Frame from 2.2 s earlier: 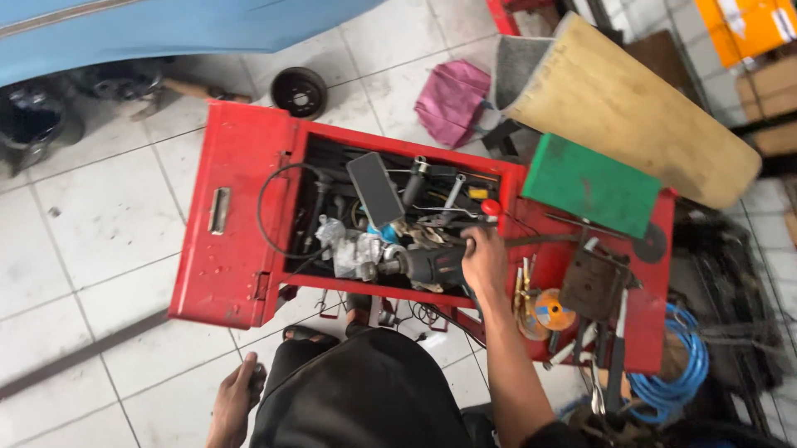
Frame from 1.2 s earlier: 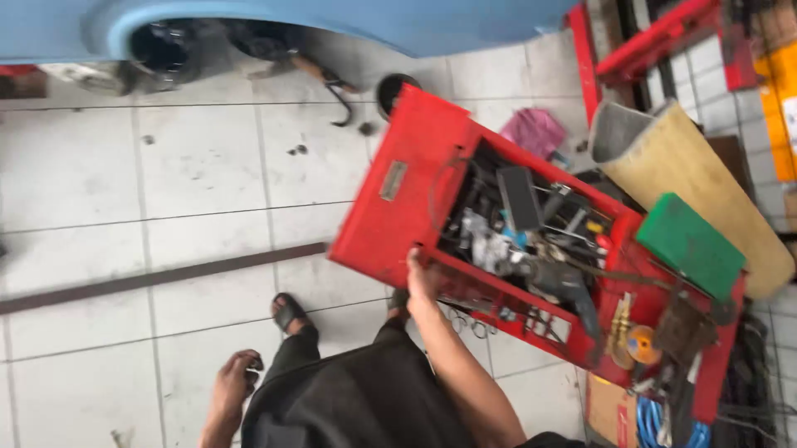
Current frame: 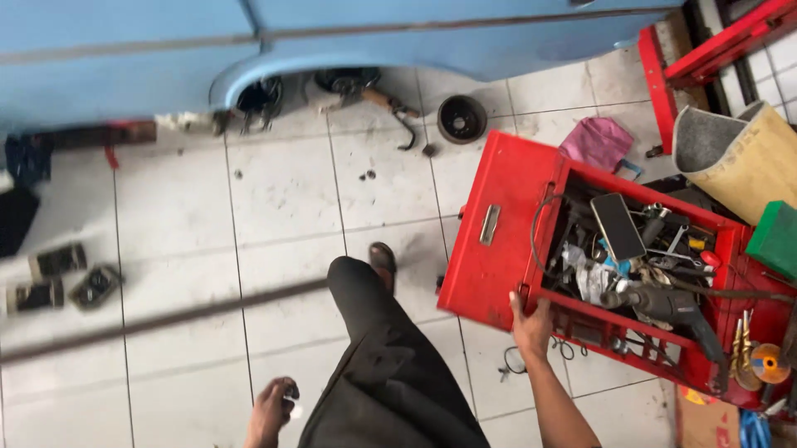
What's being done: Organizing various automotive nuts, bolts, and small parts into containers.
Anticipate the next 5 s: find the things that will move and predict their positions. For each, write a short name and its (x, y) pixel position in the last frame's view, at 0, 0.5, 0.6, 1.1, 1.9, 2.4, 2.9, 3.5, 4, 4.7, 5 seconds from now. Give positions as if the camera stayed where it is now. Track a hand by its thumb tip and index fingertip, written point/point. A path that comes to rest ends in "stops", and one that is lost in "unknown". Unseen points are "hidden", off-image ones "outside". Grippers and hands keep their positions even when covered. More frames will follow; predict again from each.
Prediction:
shiny silver washer: (293, 407) hidden hidden hidden hidden hidden (519, 127) (532, 128) stops
left hand: (285, 382)/(295, 382) (320, 249)/(321, 260) (330, 215)/(330, 226) (432, 124)/(425, 133) (540, 101)/(533, 108) (520, 127)/(512, 130) (522, 134)/(512, 137) (535, 137)/(526, 138) stops
right hand: (511, 294)/(536, 292) (512, 293)/(527, 296) (514, 290)/(535, 291) (527, 279)/(534, 288) (616, 217)/(614, 232) (575, 160)/(572, 166) (522, 220)/(519, 234) (530, 212)/(525, 222) (525, 213)/(518, 218) (534, 207)/(535, 213) (532, 215)/(529, 219)

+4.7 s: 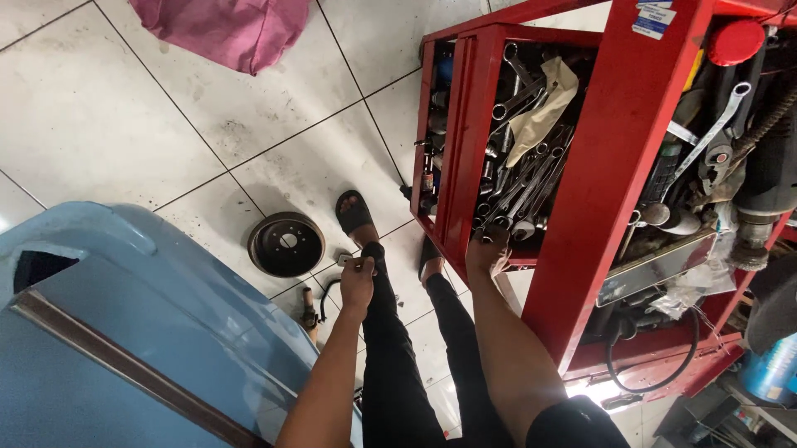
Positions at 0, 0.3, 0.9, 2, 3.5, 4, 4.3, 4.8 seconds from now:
silver combination wrench: hidden hidden (476, 294) outside outside outside outside outside
shiny silver washer: (356, 263) (357, 261) (400, 264) outside hidden hidden hidden (637, 421)
left hand: (371, 258)/(370, 262) (371, 257)/(370, 260) (407, 282)/(401, 266) outside outside (573, 386)/(559, 383) (601, 391)/(584, 387) (642, 430)/(632, 420)
right hand: (480, 232)/(490, 228) (489, 226)/(489, 222) (478, 288)/(475, 284) outside outside outside outside outside

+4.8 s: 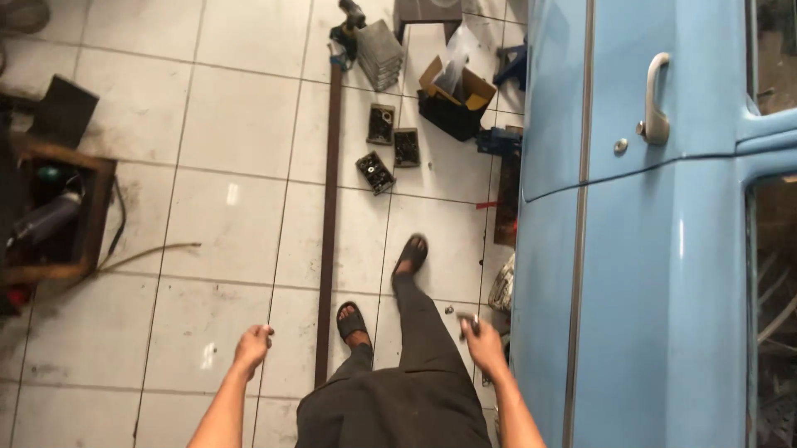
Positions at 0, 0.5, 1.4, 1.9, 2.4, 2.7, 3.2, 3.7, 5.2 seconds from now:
silver combination wrench: (473, 324) (455, 259) (437, 196) (437, 185) stops
shiny silver washer: (268, 331) hidden hidden hidden (374, 162) stops
left hand: (268, 326)/(273, 335) (345, 271)/(344, 269) (377, 168)/(382, 162) (370, 164)/(376, 159) (358, 168)/(376, 160) (359, 176)/(366, 170) (379, 188)/(377, 185) (384, 185)/(383, 179) (369, 167)/(369, 160)

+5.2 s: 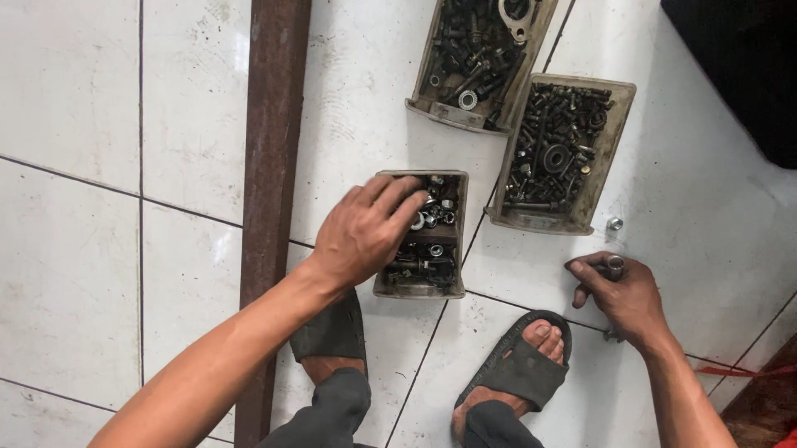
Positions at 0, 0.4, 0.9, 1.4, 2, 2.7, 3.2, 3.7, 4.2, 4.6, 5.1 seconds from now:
left hand: (412, 217)/(417, 190) (438, 238)/(437, 196) (408, 238)/(406, 218) (432, 225)/(438, 196) (375, 253)/(396, 225) (405, 239)/(412, 217) (417, 241)/(412, 220) (399, 220)/(416, 201) (404, 216)/(417, 202) (387, 249)/(395, 236) (373, 214)/(396, 188)

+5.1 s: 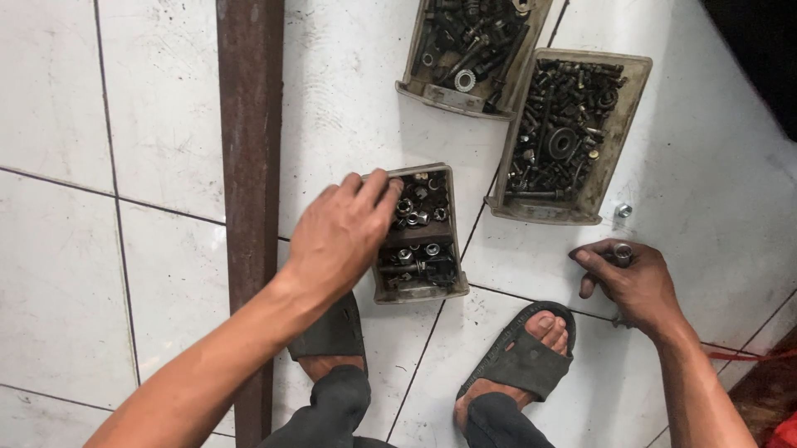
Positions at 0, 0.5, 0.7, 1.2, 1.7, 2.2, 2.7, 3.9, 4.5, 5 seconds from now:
silver combination wrench: (621, 277) (621, 278) (621, 276) (623, 276) (625, 275) (627, 277) (576, 279) (613, 329) (565, 346) (547, 336)
small steel nut: hidden hidden hidden hidden hidden hidden (488, 251) (494, 287) (488, 300) (474, 298)
left hand: (365, 211)/(388, 182) (404, 214)/(405, 203) (418, 221)/(414, 216) (419, 214)/(409, 214) (418, 212)/(414, 203) (407, 212)/(411, 203) (488, 261)/(493, 245) (501, 291)/(495, 263) (489, 306)/(479, 275) (468, 298)/(466, 293)
right hand: (579, 253)/(577, 259) (579, 254)/(578, 258) (580, 254)/(577, 258) (581, 251)/(577, 258) (582, 252)/(578, 256) (583, 252)/(580, 257) (567, 276)/(551, 241) (527, 318)/(536, 296) (499, 323)/(500, 295) (495, 325)/(502, 301)

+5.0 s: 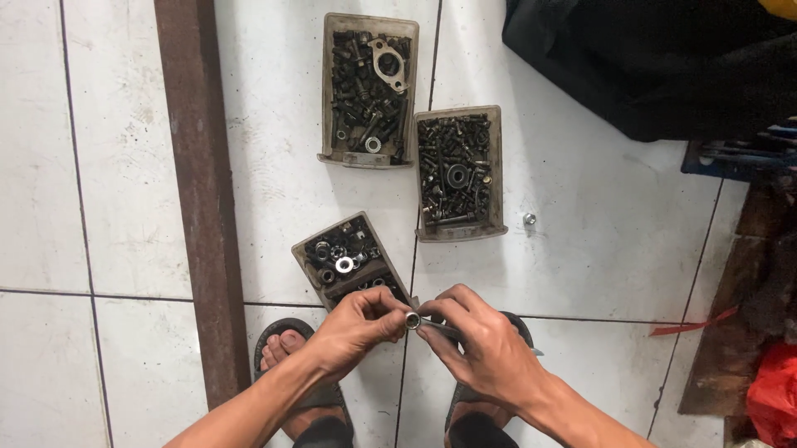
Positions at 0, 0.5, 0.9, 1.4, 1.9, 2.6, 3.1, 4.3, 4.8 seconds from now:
silver combination wrench: (467, 335) (458, 327) (450, 322) (451, 313) (439, 324) (437, 317) (458, 291) hidden hidden
plastic tray of long bolts: (370, 91) (370, 91) (370, 91) (370, 91) (370, 91) (370, 91) (370, 91) (370, 176) (362, 172)
oval metal flange gasket: (389, 65) (389, 65) (389, 65) (389, 65) (389, 65) (389, 65) (389, 65) (368, 175) (373, 224)
small steel nut: (411, 320) (415, 318) (415, 315) (418, 307) (420, 306) (408, 308) hidden hidden hidden
left hand: (403, 320)/(406, 319) (399, 311)/(417, 303) (407, 320)/(411, 306) (411, 312)/(411, 299) (422, 315)/(424, 297) (410, 312)/(413, 310) (383, 268)/(389, 260) (355, 240)/(361, 231) (304, 188)/(311, 188)
right hand: (423, 336)/(425, 313) (424, 336)/(425, 308) (425, 331)/(420, 304) (432, 322)/(421, 309) (437, 320)/(424, 324) (430, 315)/(435, 307) (455, 297)/(451, 270) (408, 203)/(383, 171) (409, 242)/(385, 216)

